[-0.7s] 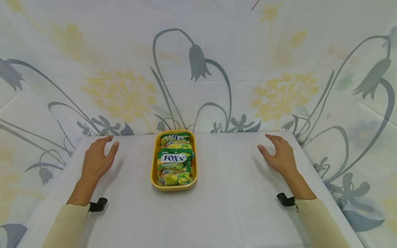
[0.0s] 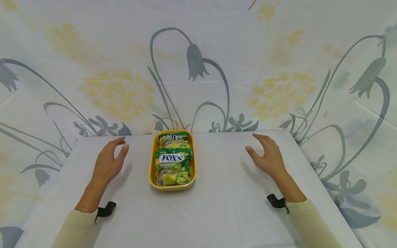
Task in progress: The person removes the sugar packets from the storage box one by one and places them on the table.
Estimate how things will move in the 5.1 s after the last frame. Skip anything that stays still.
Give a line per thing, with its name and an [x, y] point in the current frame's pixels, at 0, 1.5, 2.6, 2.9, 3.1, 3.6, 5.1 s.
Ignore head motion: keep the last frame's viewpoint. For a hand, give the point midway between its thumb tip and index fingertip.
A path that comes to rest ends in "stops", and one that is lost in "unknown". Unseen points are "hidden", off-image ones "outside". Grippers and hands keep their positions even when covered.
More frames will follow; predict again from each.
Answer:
left hand: [128, 142] [151, 151] [156, 149] stops
right hand: [251, 141] [217, 147] [192, 154] [188, 156] [186, 157] [185, 158] [180, 161]

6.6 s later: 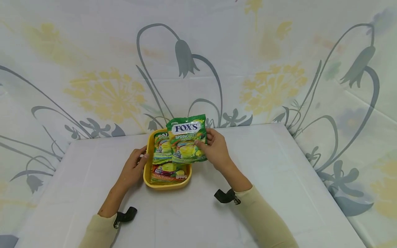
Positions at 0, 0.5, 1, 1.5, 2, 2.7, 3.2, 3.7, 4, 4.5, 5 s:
green Fox's candy packet: [187, 140] [196, 135] [202, 133] [206, 135] [208, 139] [205, 143] stops
right hand: [199, 136] [207, 131] [213, 130] [217, 130] [218, 135] [215, 138] [217, 137] [218, 136] [218, 134] [214, 132] [208, 133]

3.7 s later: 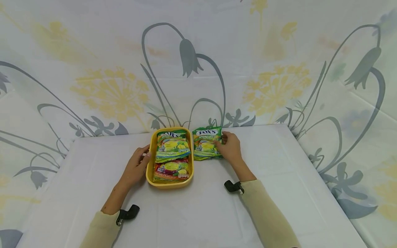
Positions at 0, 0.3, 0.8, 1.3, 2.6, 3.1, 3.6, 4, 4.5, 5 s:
right hand: [220, 136] [220, 134] [217, 132] [211, 133] [189, 139] [182, 141] [179, 140] [178, 144] [175, 146] [183, 138]

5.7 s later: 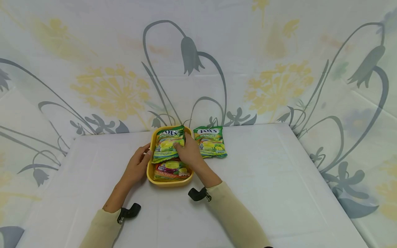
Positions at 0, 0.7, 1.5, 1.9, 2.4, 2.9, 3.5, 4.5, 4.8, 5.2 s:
green Fox's candy packet: [169, 144] [168, 145] [170, 144] [171, 144] [179, 143] [188, 140] [199, 138] [218, 135] [223, 134] [229, 134]
right hand: [181, 137] [181, 139] [181, 137] [183, 137] [192, 137] [201, 135] [211, 134] [230, 132] [236, 131] [242, 131]

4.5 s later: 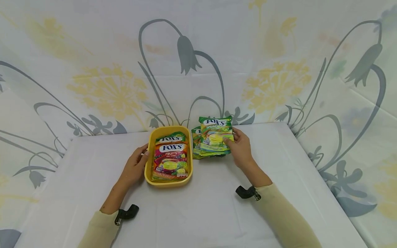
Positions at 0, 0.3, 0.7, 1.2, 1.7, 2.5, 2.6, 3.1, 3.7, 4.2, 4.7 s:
green Fox's candy packet: [216, 135] [221, 134] [227, 133] [233, 135] [238, 136] [240, 139] stops
right hand: [228, 132] [234, 131] [240, 130] [245, 131] [250, 132] [251, 135] [251, 135] [253, 134] [250, 131] [238, 131] [226, 134]

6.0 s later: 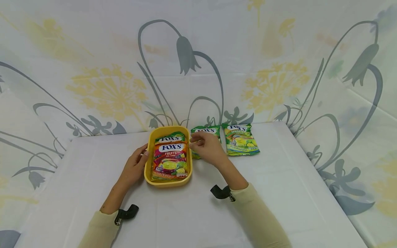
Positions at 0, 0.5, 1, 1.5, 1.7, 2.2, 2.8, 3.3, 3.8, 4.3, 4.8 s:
red Fox's Fruits candy packet: [169, 161] [169, 161] [169, 160] [169, 159] [169, 159] [168, 158] [167, 159] [168, 155] [171, 155] [177, 156] [186, 159]
right hand: [192, 141] [179, 149] [174, 151] [176, 153] [177, 151] [174, 153] [175, 152] [179, 148] [182, 147] [189, 148] [198, 150]

